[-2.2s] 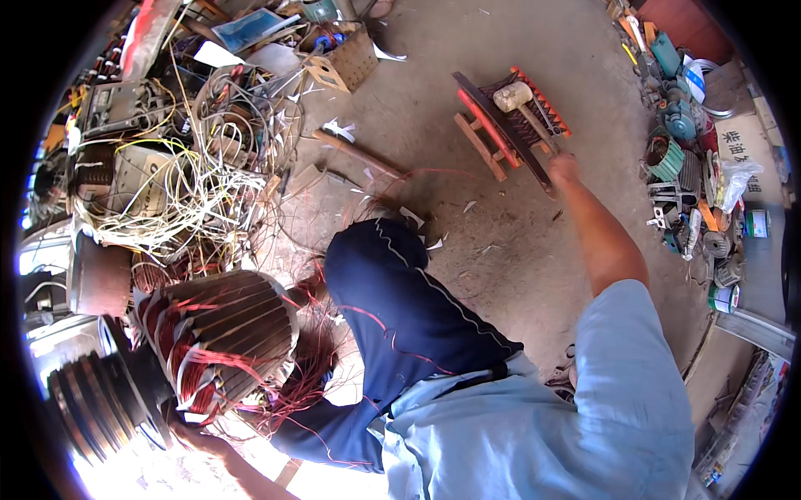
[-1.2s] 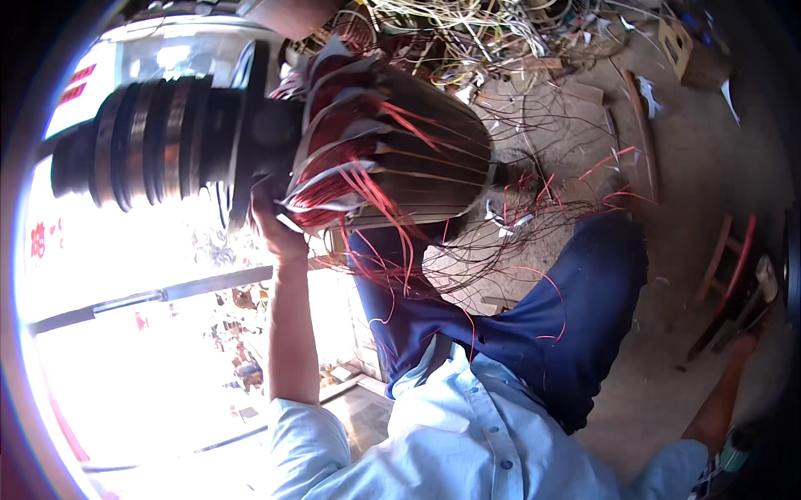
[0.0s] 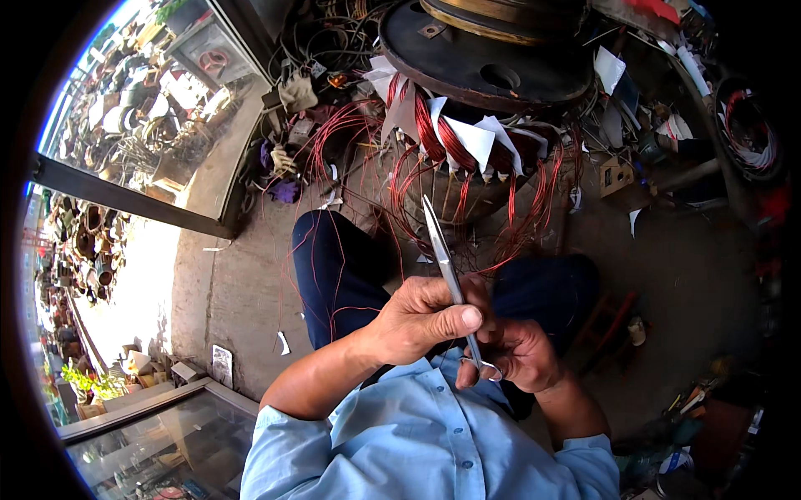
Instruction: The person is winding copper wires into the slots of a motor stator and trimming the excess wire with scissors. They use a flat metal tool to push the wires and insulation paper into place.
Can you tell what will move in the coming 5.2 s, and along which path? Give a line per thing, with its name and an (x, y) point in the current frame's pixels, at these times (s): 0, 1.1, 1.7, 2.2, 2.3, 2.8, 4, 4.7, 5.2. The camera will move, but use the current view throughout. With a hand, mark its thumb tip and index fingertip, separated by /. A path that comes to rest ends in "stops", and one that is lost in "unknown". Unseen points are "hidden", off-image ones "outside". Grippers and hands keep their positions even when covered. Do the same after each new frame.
long steel scissors: (452, 280) (514, 197) (499, 192) (493, 183) (493, 182) (521, 180) (485, 157) (492, 151) (485, 141)
left hand: (476, 312)/(487, 330) (446, 143)/(456, 136) (442, 137)/(457, 134) (399, 149)/(425, 140) (398, 182)/(420, 171) (409, 224)/(426, 211) (409, 190)/(434, 177) (412, 132)/(413, 92) (412, 138)/(404, 98)
right hand: (488, 369)/(467, 349) (551, 268)/(573, 234) (545, 265)/(564, 229) (536, 266)/(551, 235) (536, 270)/(549, 239) (584, 265)/(593, 250) (530, 242)/(560, 252) (524, 231)/(542, 238) (506, 197)/(525, 209)

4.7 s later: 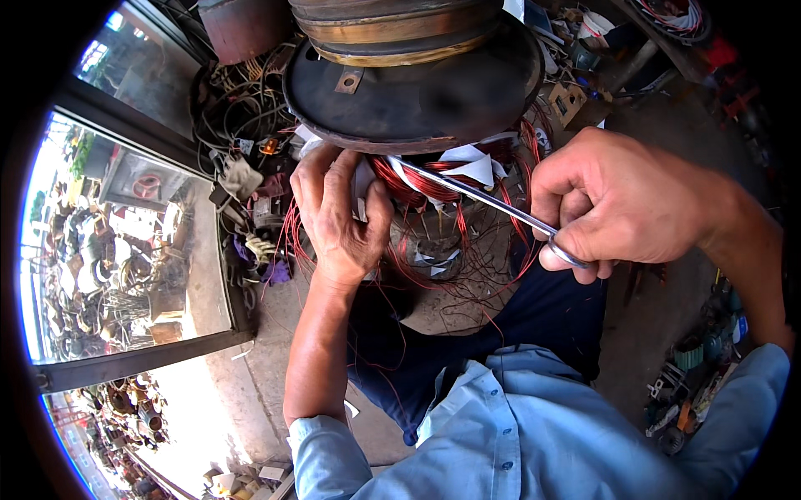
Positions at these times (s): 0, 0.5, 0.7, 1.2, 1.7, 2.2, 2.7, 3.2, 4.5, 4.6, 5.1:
long steel scissors: (482, 199) (468, 186) (479, 187) (507, 231) (435, 270) (505, 239) (530, 181) (513, 177) (541, 144) (543, 144) (529, 146)
left hand: (375, 185)/(354, 146) (378, 191)/(349, 158) (378, 187)/(370, 145) (362, 234)/(365, 211) (376, 251)/(367, 219) (399, 261)/(398, 233) (424, 165)/(437, 125) (417, 173)/(435, 160) (426, 189)/(424, 171) stops
right hand: (544, 258)/(560, 251) (513, 233)/(532, 228) (529, 236)/(544, 233) (563, 311)/(563, 287) (471, 324)/(474, 290) (521, 310)/(533, 278) (590, 228)/(592, 194) (591, 204)/(588, 170) (653, 154)/(645, 134) (653, 153)/(646, 134) (627, 148)/(620, 130)

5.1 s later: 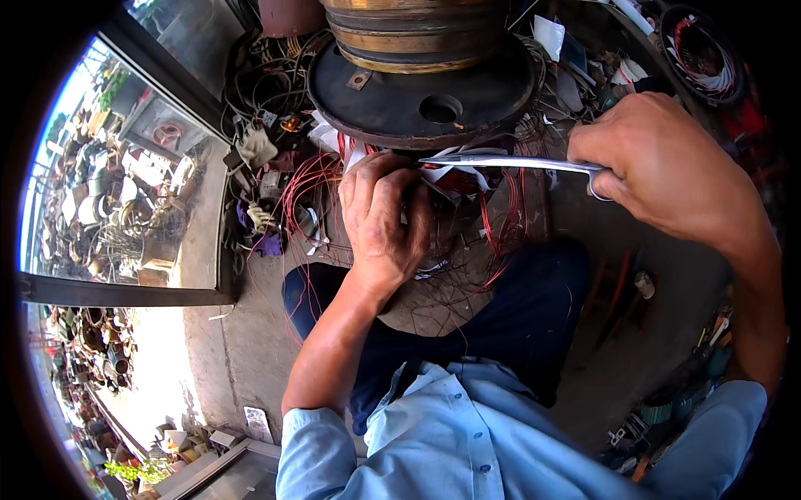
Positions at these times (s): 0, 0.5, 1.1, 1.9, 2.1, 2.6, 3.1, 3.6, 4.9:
long steel scissors: (513, 162) (552, 187) (515, 158) (522, 146) (532, 143) (542, 143) (536, 137) (534, 135) (539, 148)
left hand: (415, 188)/(414, 170) (435, 167)/(445, 137) (435, 165)/(434, 141) (418, 173)/(426, 149) (426, 170)/(440, 141) (418, 175)/(437, 140) (419, 154)/(431, 131) (418, 157)/(419, 133) (420, 165)/(426, 141)
right hand: (609, 180)/(603, 161) (611, 231)/(609, 200) (585, 174)/(577, 144) (611, 151)/(595, 124) (626, 144)/(608, 120) (633, 146)/(619, 126) (626, 147)/(605, 123) (627, 140)/(603, 114) (623, 153)/(603, 129)

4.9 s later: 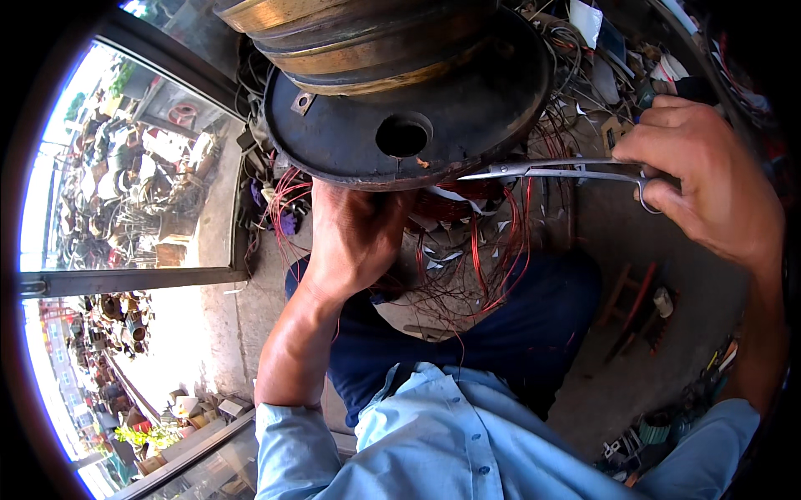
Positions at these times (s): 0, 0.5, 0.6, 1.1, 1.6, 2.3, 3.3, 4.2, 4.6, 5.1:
long steel scissors: (553, 169) (547, 153) (545, 155) (548, 170) (581, 193) (521, 264) (452, 232) (462, 231) (467, 227) (467, 220)
left hand: (410, 181)/(418, 153) (419, 174)/(411, 134) (421, 174)/(414, 134) (412, 156)/(409, 120) (403, 261)/(384, 257) (433, 286)/(437, 270) (457, 193)/(488, 183) (452, 217)/(488, 188) (446, 215)/(486, 187) (446, 216)/(485, 183)
right hand: (655, 188)/(636, 156) (657, 163)/(640, 142) (660, 164)/(644, 143) (665, 205)/(658, 182) (652, 236)/(648, 215) (460, 319)/(478, 303) (448, 284)/(461, 266) (453, 280)/(469, 259) (459, 277)/(478, 259) (465, 270)/(481, 252)

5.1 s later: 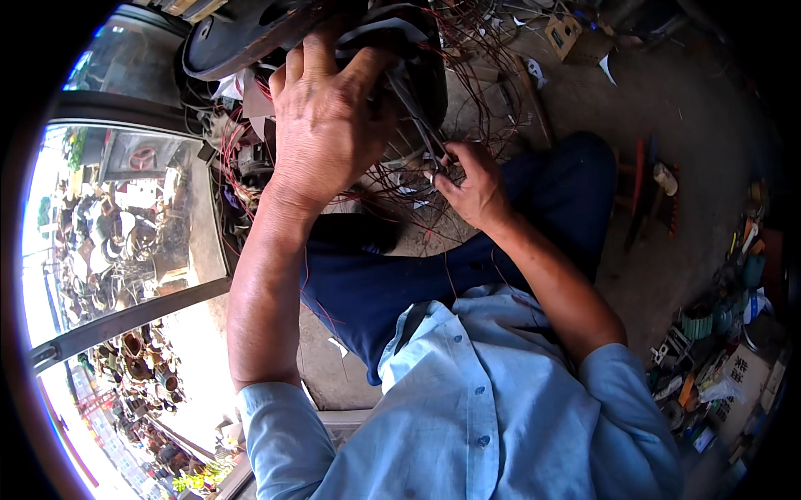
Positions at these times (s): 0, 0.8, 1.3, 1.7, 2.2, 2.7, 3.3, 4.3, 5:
long steel scissors: (418, 122) (421, 110) (421, 114) (421, 103) (416, 100) (415, 100) (415, 102) (413, 97) (412, 94)
left hand: (376, 101)/(396, 49) (382, 93)/(390, 32) (386, 105)/(396, 44) (379, 100)/(386, 44) (375, 101)/(374, 41) (376, 100)/(370, 40) (370, 103)/(363, 29) stops
right hand: (436, 174)/(444, 149) (439, 157)/(448, 136) (443, 162)/(450, 140) (447, 145)/(455, 122) (445, 145)/(454, 121) (446, 142)/(452, 120) (446, 141)/(452, 123) (452, 140)/(459, 118) (446, 132)/(454, 107)

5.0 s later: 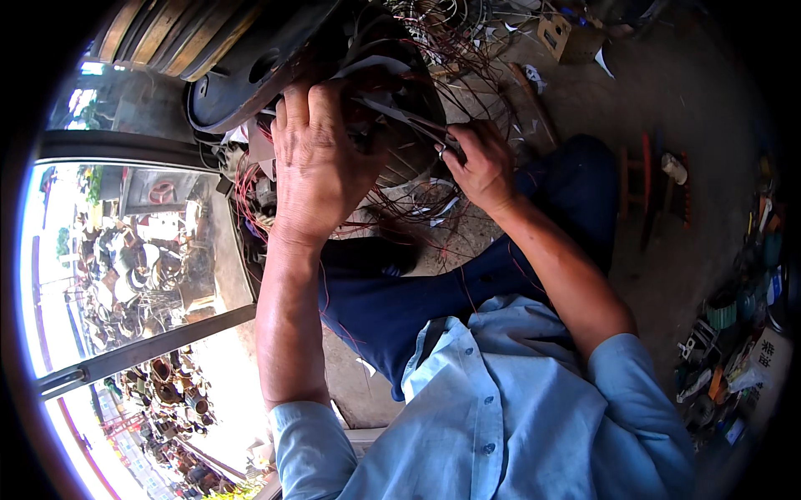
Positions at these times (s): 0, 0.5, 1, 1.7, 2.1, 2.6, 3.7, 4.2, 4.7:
long steel scissors: (408, 120) (473, 97) (518, 140) (515, 146) (431, 170) (459, 144) (448, 144) (442, 125) (448, 118)
left hand: (372, 132)/(346, 75) (358, 132)/(331, 78) (325, 181)/(316, 140) (415, 214)/(411, 180) (382, 218)/(375, 192) (392, 217)/(389, 194) (391, 216)/(376, 194) stops
right hand: (445, 153)/(449, 128) (451, 158)/(462, 144) (452, 206)/(469, 178) (466, 224)/(478, 197) (380, 260)/(394, 204) (445, 202)/(463, 152) (449, 195)/(468, 159) (460, 164)/(467, 143) (484, 157)/(484, 137)

